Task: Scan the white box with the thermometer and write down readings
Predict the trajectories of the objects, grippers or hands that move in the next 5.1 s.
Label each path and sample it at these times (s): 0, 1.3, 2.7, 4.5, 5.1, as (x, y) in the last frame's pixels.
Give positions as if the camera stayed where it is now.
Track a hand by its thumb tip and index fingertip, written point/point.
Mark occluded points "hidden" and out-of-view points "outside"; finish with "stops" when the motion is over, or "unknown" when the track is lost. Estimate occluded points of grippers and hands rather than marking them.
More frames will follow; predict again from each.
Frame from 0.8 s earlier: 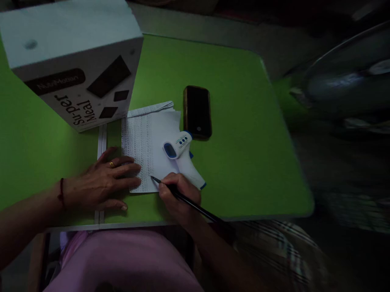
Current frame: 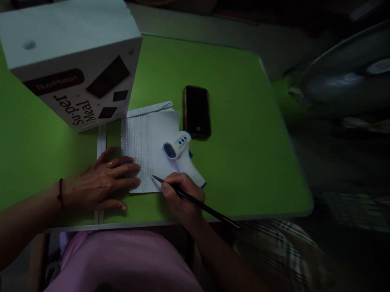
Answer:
white Super Meal box: (79, 71) (79, 71) hidden (124, 94) (127, 92)
white and blue infrared thermometer: (183, 157) (183, 157) (183, 157) (142, 163) (145, 153)
black pen: (196, 202) (188, 209) (149, 176) (95, 164) (95, 164)
right hand: (164, 183)/(165, 187) (168, 181)/(164, 179) (139, 182)/(144, 153) (132, 174)/(122, 165) (133, 166)/(128, 166)

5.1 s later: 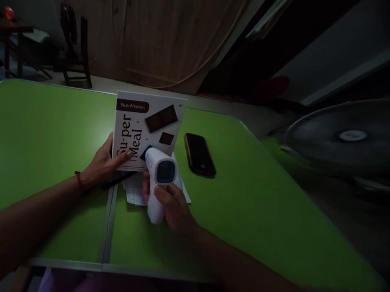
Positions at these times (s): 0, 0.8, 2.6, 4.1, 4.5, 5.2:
white Super Meal box: (146, 131) (147, 131) hidden (133, 108) stops
white and blue infrared thermometer: (160, 180) (161, 182) (178, 160) (184, 164) stops
black pen: (116, 181) (116, 181) (116, 181) (210, 184) (211, 199) (209, 200)
right hand: (152, 185)/(144, 189) (153, 185)/(147, 190) (169, 167)/(179, 156) (171, 185)/(175, 185) (170, 190)/(174, 196) (167, 192)/(173, 198)

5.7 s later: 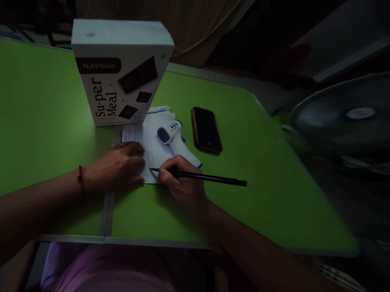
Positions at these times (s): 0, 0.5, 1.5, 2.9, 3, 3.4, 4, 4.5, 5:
black pen: (199, 176) (200, 176) (206, 174) (203, 174) (202, 174) (207, 173) (203, 174) stops

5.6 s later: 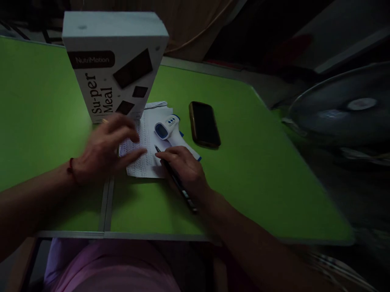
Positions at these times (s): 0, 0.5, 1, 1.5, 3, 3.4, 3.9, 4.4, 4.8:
white Super Meal box: (115, 71) (115, 73) (141, 91) (145, 95) (140, 91) (109, 78) (109, 68) stops
white and blue infrared thermometer: (174, 136) (173, 137) (199, 117) (172, 154) (186, 145) (178, 141) (183, 139) stops
black pen: (176, 179) (165, 180) (165, 180) (165, 180) (165, 180) (165, 180) (169, 181) (229, 186) (211, 181)
left hand: (138, 146)/(130, 140) (114, 112)/(97, 89) (126, 119)/(115, 111) (127, 120)/(124, 117) (126, 120)/(116, 110) (108, 108)/(94, 91) (115, 107)/(51, 33) (143, 173)/(144, 150) (140, 173)/(144, 151)
right hand: (165, 159)/(154, 157) (168, 151)/(170, 138) (190, 129)/(194, 120) (164, 165)/(148, 155) (179, 154)/(170, 153) (174, 151)/(182, 135) (157, 168)/(158, 160) (190, 161)/(194, 158) (164, 170)/(165, 166)

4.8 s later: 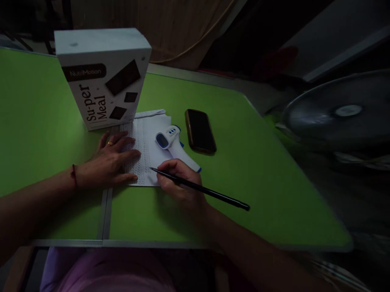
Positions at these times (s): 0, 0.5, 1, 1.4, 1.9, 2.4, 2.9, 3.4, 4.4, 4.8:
white Super Meal box: (104, 82) (104, 82) (104, 82) (104, 82) (104, 82) (104, 82) (104, 82) (104, 82) (122, 96) (128, 101)
white and blue infrared thermometer: (175, 147) (175, 147) (175, 147) (175, 147) (175, 147) (175, 147) (175, 147) (175, 147) (170, 145) (223, 134)
black pen: (200, 188) (194, 186) (194, 186) (194, 186) (198, 185) (199, 184) (197, 184) (198, 184) (120, 191) (120, 191)
right hand: (158, 176)/(158, 173) (156, 178)/(156, 182) (156, 178)/(157, 183) (157, 179)/(158, 184) (159, 176)/(162, 183) (160, 176)/(162, 183) (159, 175)/(162, 182) (161, 174)/(164, 181) (165, 153)/(175, 142) (185, 156)/(192, 141)

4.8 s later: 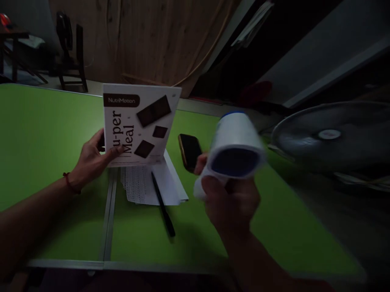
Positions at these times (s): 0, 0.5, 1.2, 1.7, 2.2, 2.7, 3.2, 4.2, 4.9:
white Super Meal box: (138, 125) (141, 132) (142, 132) (142, 133) (121, 119) (119, 114) (119, 110) stops
white and blue infrared thermometer: (227, 156) (155, 178) (155, 179) (172, 175) (172, 171) (179, 167) stops
black pen: (163, 204) (163, 204) (163, 204) (163, 204) (163, 204) (163, 204) (212, 208) (204, 208) (205, 207)
left hand: (127, 150)/(119, 138) (129, 152)/(125, 148) (129, 152)/(127, 144) (128, 155)/(124, 145) (113, 141)/(107, 129) (110, 135)/(103, 123) (133, 158)/(139, 143) (144, 196)/(143, 198) (144, 194)/(144, 197)
right hand: (194, 174)/(198, 160) (148, 187)/(143, 186) (147, 187)/(144, 187) (162, 183)/(160, 182) (165, 181)/(172, 170) (148, 194)/(134, 189) (179, 188)/(181, 189) (162, 197)/(165, 202) (163, 196)/(167, 203)

